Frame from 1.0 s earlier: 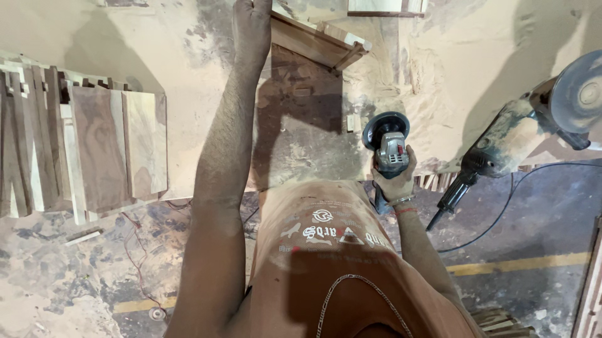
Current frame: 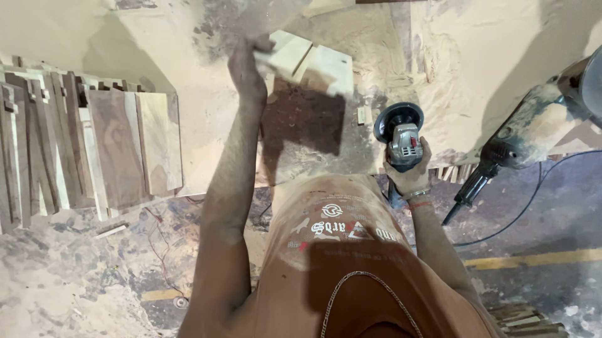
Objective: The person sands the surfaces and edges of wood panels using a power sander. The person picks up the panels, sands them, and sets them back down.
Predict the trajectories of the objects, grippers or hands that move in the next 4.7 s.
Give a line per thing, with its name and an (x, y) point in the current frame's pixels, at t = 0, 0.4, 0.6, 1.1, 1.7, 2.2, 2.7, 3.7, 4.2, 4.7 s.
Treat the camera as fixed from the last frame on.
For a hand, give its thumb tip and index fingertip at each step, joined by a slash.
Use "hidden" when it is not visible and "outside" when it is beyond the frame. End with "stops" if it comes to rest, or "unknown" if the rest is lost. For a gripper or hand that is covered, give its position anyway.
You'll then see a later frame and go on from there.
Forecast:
small handheld power sander: (402, 138) (401, 140) (399, 138) (391, 128) (386, 119) (377, 122) (360, 128) (389, 142) (372, 149) (387, 136)
pale grooved wood panel: (306, 62) (309, 55) (318, 13) outside outside outside outside outside hidden hidden
left hand: (242, 42)/(267, 50) (241, 31)/(268, 31) outside outside outside outside outside outside outside (270, 112)/(264, 107)
right hand: (385, 163)/(420, 137) (383, 164)/(418, 140) (380, 163)/(415, 141) (373, 154)/(412, 133) (369, 145)/(399, 127) (360, 143)/(397, 126) (346, 157)/(376, 133) (373, 170)/(404, 143) (357, 166)/(389, 141) (370, 166)/(405, 138)

